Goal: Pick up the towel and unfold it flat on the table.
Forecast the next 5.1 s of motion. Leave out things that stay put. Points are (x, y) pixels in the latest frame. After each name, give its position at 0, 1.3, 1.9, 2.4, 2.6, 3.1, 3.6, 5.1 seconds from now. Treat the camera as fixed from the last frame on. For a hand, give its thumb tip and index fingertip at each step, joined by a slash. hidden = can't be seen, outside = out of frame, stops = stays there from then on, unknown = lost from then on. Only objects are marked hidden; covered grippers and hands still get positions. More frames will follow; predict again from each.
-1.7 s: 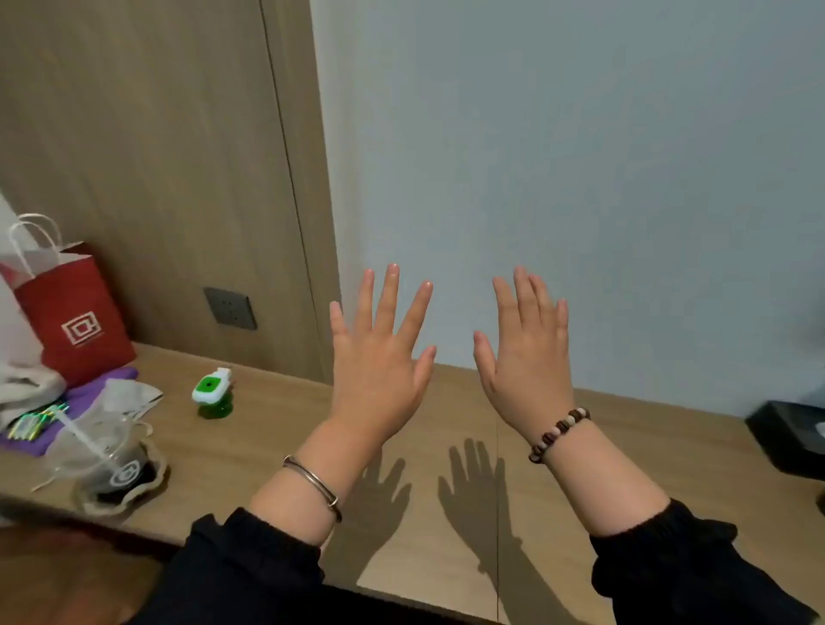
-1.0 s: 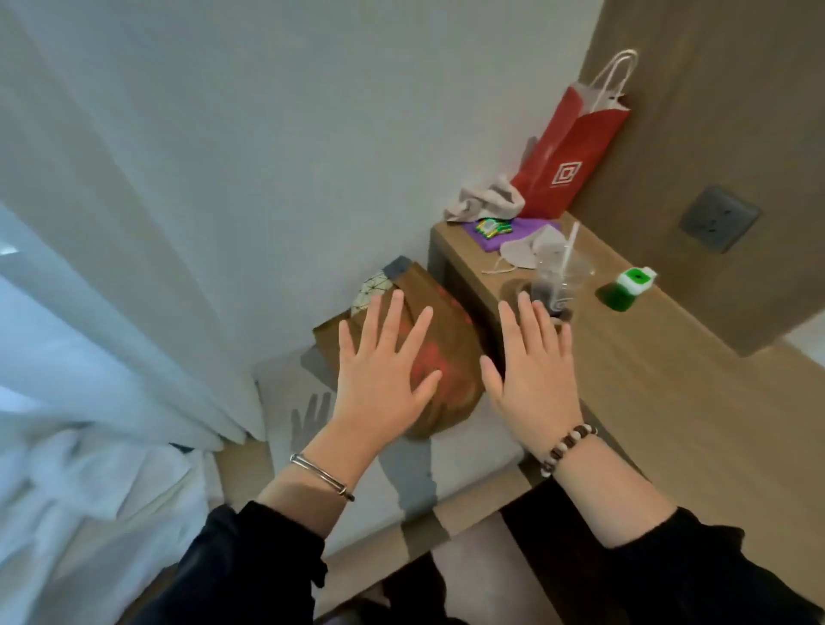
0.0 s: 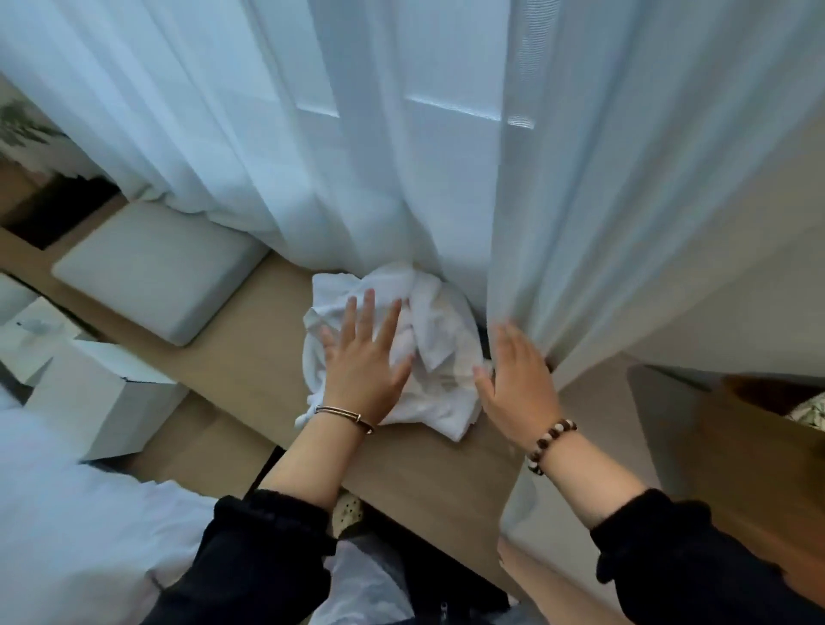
white towel: (415, 348) (362, 318) (321, 316) (335, 289) (339, 287) (359, 280) (397, 310) hidden
left hand: (410, 351)/(395, 295) (337, 325)/(324, 322) (339, 222)/(331, 214) (328, 168)/(336, 137) (349, 217)/(353, 149) (367, 168)/(357, 155) (419, 177)/(431, 191) unknown
right hand: (473, 364)/(492, 323) (357, 337)/(381, 343) (330, 276)/(374, 211) (358, 194)/(371, 205) (348, 157)/(367, 172) (337, 140)/(395, 124) (384, 282)/(406, 254) unknown

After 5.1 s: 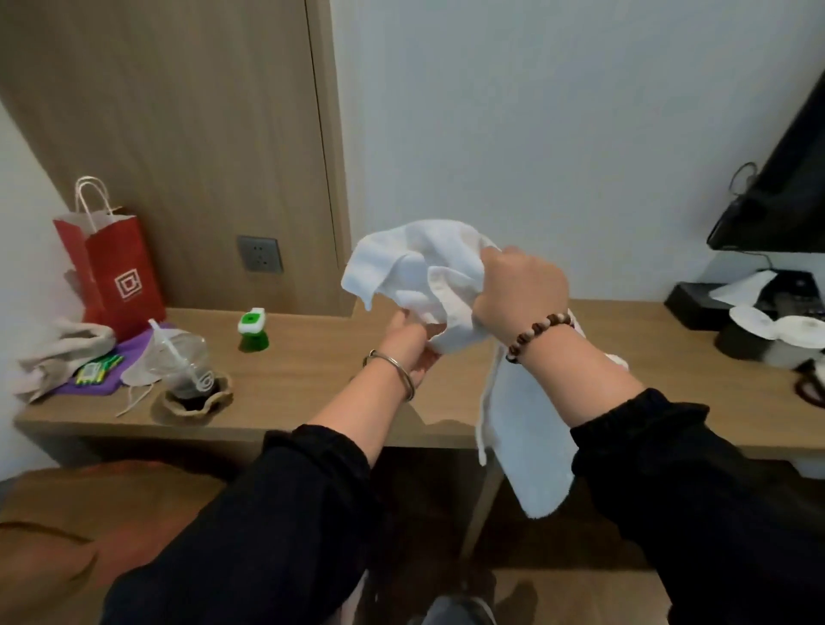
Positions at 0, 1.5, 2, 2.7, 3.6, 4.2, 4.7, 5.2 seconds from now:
white towel: (470, 316) (482, 330) (494, 344) (496, 372) (504, 379) (504, 370) (520, 379) (535, 397)
left hand: (444, 323)/(431, 299) (483, 354)/(472, 342) (432, 352)/(438, 343) (515, 385)/(507, 372) (512, 383)/(503, 366) (515, 386)/(503, 364) (540, 401)/(524, 376) (536, 373)/(520, 368)
right hand: (495, 288)/(489, 264) (496, 357)/(494, 331) (543, 365)/(550, 336) (568, 374)/(566, 375) (561, 361)/(583, 374) (595, 302)/(613, 276) (572, 382)/(573, 363) (580, 370)/(589, 375)

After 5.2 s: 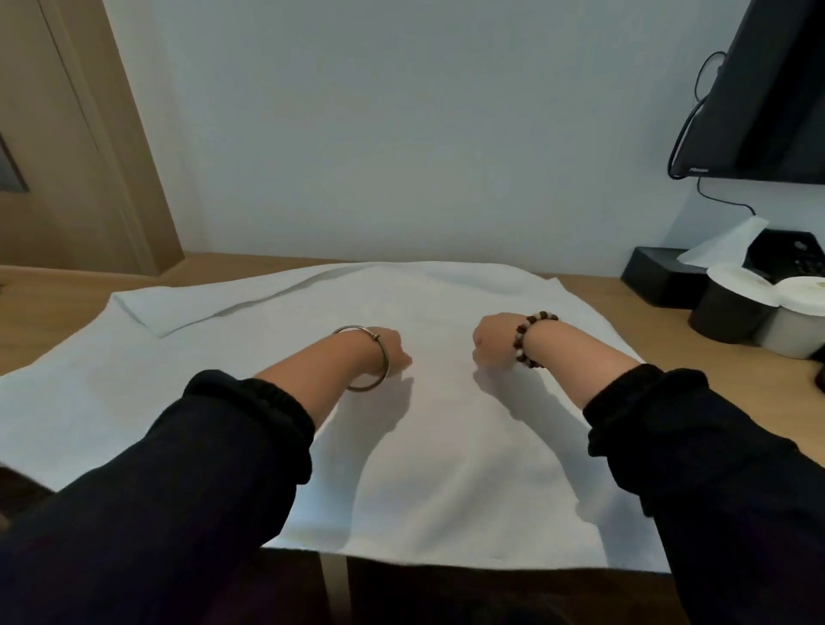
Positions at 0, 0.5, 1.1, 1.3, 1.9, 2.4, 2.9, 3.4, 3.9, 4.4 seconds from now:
white towel: (406, 393) (385, 381) (380, 383) (383, 385) (380, 387) (383, 376) (383, 367) (364, 349) (361, 349) (354, 356)
left hand: (404, 351)/(389, 347) (433, 340)/(425, 313) (435, 341)/(427, 313) (436, 341)/(427, 313) (404, 348)/(402, 323) (238, 352)/(231, 328) (249, 290)/(241, 262) (243, 279)/(226, 265) (233, 307)/(229, 292) (209, 364)/(205, 337)
right hand: (477, 347)/(496, 358) (539, 283)/(543, 288) (486, 302)/(496, 284) (496, 309)/(500, 295) (478, 322)/(480, 296) (322, 314)/(327, 297) (321, 318)/(325, 301) (323, 286)/(329, 285) (325, 280)/(335, 265) (248, 349)/(257, 321)

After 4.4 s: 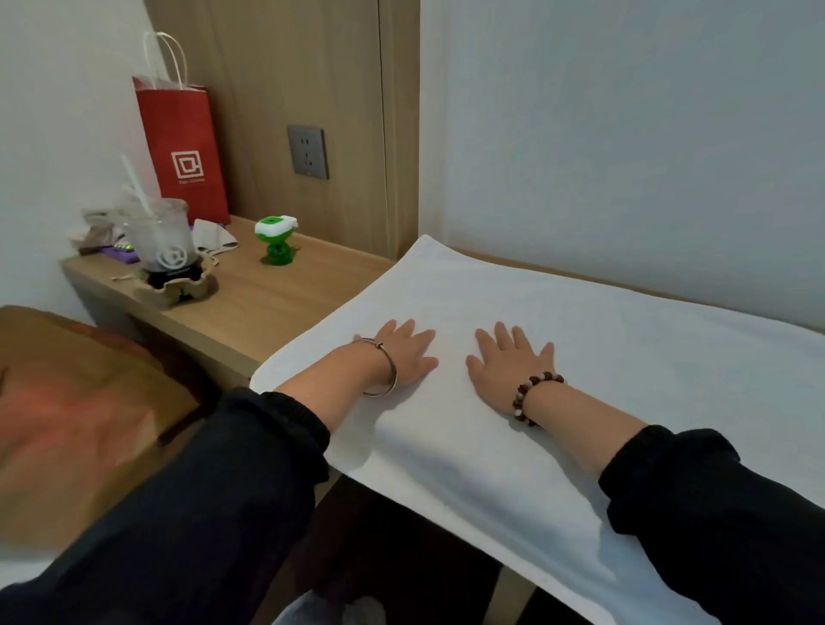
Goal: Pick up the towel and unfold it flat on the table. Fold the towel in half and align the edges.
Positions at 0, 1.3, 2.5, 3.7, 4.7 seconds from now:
white towel: (580, 393) (599, 415) (677, 470) (678, 474) (603, 466)
left hand: (431, 358)/(429, 329) (424, 395)/(425, 360) (604, 433)/(578, 416) (603, 454)/(615, 404) (548, 389)/(558, 354)
right hand: (471, 354)/(480, 326) (492, 388)/(497, 356) (712, 347)/(703, 342) (687, 390)/(696, 379) (701, 381)/(680, 352)

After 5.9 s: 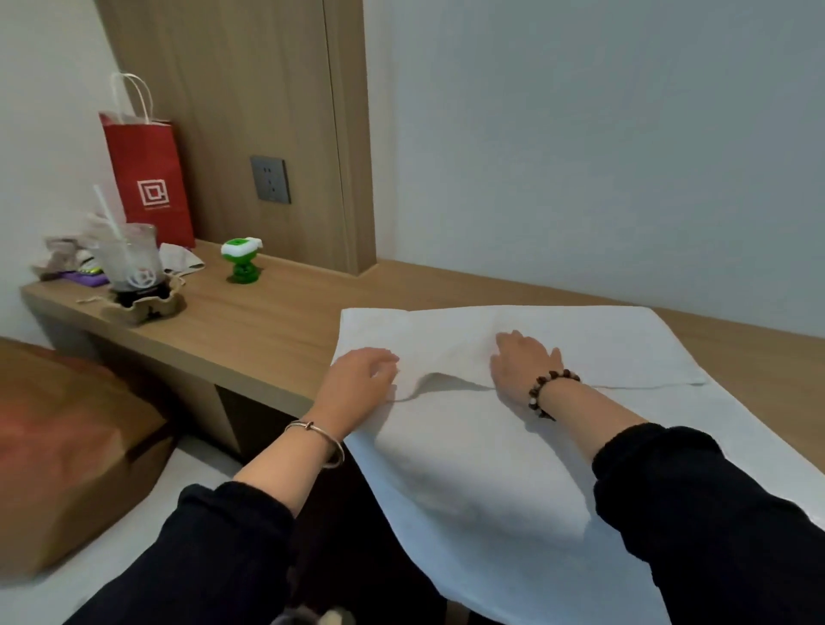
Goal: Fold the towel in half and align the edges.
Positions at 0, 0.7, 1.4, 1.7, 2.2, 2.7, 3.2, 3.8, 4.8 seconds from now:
white towel: (528, 445) (523, 435) (537, 437) (550, 395) (559, 387) (575, 412) (579, 433) (576, 383) (584, 398)
left hand: (389, 362)/(398, 357) (344, 327)/(330, 291) (466, 365)/(472, 342) (499, 323)/(506, 311) (480, 285)/(503, 273) (458, 285)/(497, 260) (468, 417)/(477, 367) (491, 351)/(494, 322) (398, 385)/(448, 371)
right hand: (500, 351)/(501, 338) (492, 358)/(495, 336) (556, 376)/(566, 345) (582, 341)/(603, 323) (650, 325)/(641, 324) (737, 321)/(711, 317) (685, 469)/(680, 421) (656, 385)/(654, 355) (771, 473)/(724, 427)

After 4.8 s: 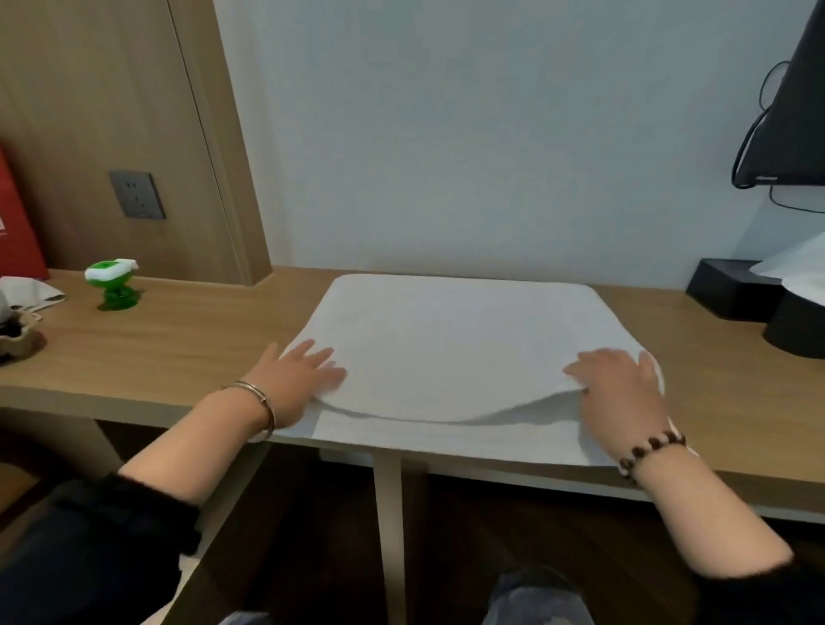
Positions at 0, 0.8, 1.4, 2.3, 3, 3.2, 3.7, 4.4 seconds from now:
white towel: (464, 358) (469, 336) (468, 340) (473, 344) (471, 344) (462, 341) stops
left hand: (303, 378)/(349, 358) (411, 367)/(416, 352) (396, 392)/(411, 377) (402, 410)/(407, 413) (448, 398)/(433, 394) (486, 382)/(482, 358) stops
right hand: (591, 385)/(562, 359) (571, 366)/(541, 330) (582, 391)/(543, 356) (512, 397)/(495, 385) (534, 402)/(515, 387) (544, 385)/(531, 377) (666, 373)/(678, 405) (666, 393)/(677, 410)

